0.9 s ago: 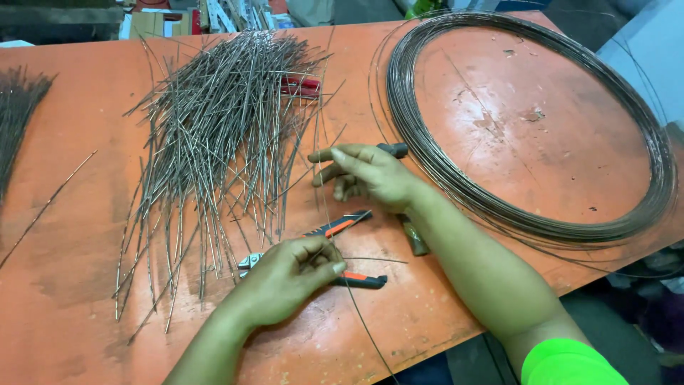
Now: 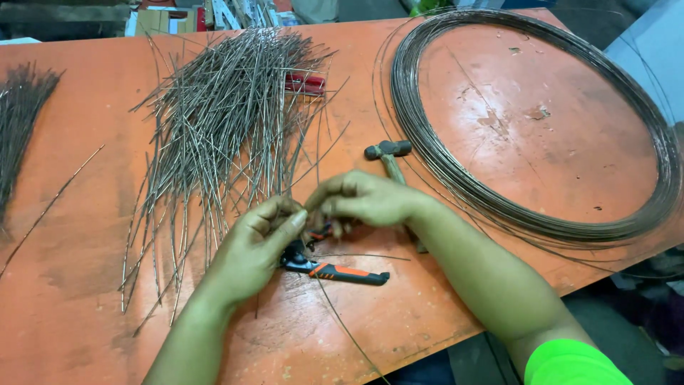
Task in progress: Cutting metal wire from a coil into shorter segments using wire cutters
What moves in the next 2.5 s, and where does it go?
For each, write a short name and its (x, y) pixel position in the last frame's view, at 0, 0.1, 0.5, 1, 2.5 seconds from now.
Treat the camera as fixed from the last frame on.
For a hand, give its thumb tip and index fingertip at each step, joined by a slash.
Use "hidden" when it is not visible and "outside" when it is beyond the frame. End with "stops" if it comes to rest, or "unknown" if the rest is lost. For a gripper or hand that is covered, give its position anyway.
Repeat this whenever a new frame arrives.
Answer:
long strand of metal wire: (307, 246) (317, 245) (330, 245) (264, 264) (215, 279)
left hand: (306, 219)/(312, 218) (318, 234)/(323, 231) (305, 231)/(310, 231) (193, 169)/(212, 152) (124, 156)/(156, 149)
right hand: (322, 208)/(307, 214) (323, 172)/(304, 168) (313, 193)/(304, 189) (278, 289)/(285, 289) (318, 278)/(306, 233)

